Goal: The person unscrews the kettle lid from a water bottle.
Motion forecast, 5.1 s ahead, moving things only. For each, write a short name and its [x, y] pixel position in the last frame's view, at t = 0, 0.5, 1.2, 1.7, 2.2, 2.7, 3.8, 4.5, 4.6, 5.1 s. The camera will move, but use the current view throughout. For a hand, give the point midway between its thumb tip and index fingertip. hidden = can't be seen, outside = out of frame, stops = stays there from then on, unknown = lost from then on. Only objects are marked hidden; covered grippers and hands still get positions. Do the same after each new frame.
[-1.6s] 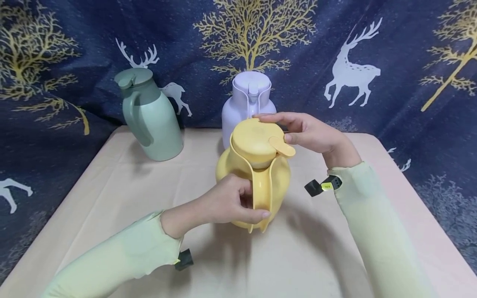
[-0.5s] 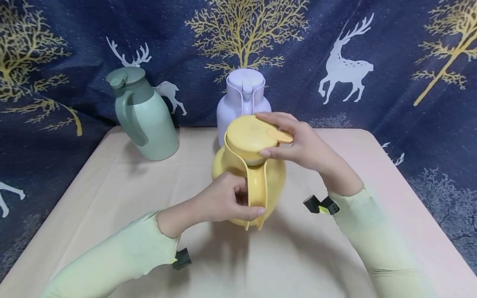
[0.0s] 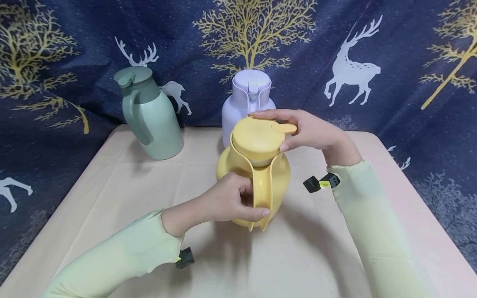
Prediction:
right hand: [263, 133] [269, 119] [262, 136] [261, 134] [261, 133] [261, 137] [260, 134] [265, 139] [265, 138] [265, 132]

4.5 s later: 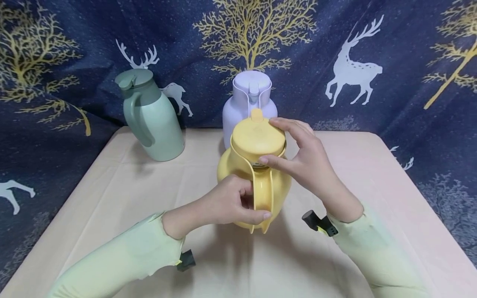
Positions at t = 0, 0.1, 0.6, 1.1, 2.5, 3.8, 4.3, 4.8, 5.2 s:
right hand: [266, 140] [266, 139] [265, 134] [266, 132] [267, 128] [262, 133] [269, 123] [262, 135] [260, 133]

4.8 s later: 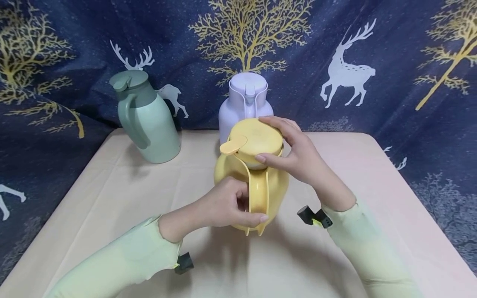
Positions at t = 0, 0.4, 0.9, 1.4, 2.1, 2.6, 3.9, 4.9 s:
right hand: [259, 136] [256, 134] [260, 125] [262, 133] [263, 135] [264, 125] [262, 135] [264, 130]

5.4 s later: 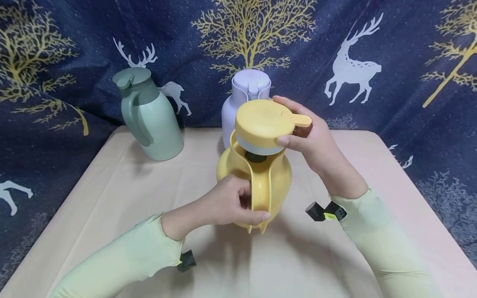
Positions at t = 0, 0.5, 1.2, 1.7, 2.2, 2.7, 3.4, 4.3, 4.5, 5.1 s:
yellow kettle lid with white stopper: [265, 127] [296, 124] [330, 154] [322, 177] [322, 180] [324, 184] [325, 202] [320, 202] [320, 203] [310, 194]
right hand: [272, 115] [306, 110] [339, 144] [328, 170] [328, 173] [328, 176] [319, 192] [311, 196] [312, 198] [311, 193]

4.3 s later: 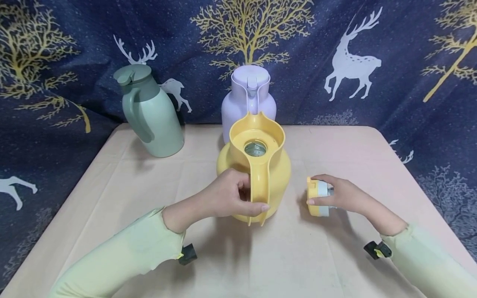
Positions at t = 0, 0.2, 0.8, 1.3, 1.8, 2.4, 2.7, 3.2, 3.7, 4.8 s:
yellow thermos kettle: [254, 170] [255, 169] [254, 170] [255, 169] [255, 170] [281, 167] [291, 163] [311, 147] [328, 130] [335, 120]
yellow kettle lid with white stopper: [320, 197] [319, 198] [310, 189] [308, 195] [310, 196] [326, 196] [338, 193] [354, 181] [358, 164] [366, 149]
left hand: [263, 207] [263, 207] [263, 206] [269, 204] [268, 199] [287, 198] [297, 188] [327, 164] [347, 139] [357, 138]
right hand: [310, 191] [311, 193] [310, 188] [306, 192] [312, 195] [329, 196] [343, 194] [359, 183] [356, 167] [360, 155]

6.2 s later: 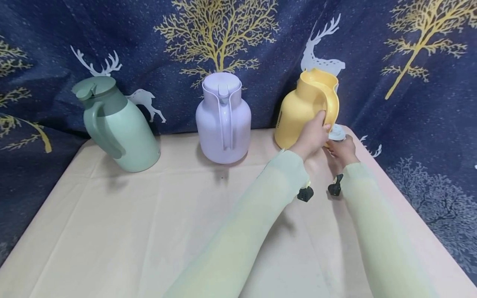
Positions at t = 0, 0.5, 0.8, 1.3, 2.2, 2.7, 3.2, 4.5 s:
left hand: [330, 121] [327, 117] [328, 117] [323, 130] [281, 153] [257, 168] [223, 160] [188, 109]
right hand: [333, 137] [333, 137] [332, 138] [336, 139] [329, 148] [318, 156] [311, 138] [255, 102]

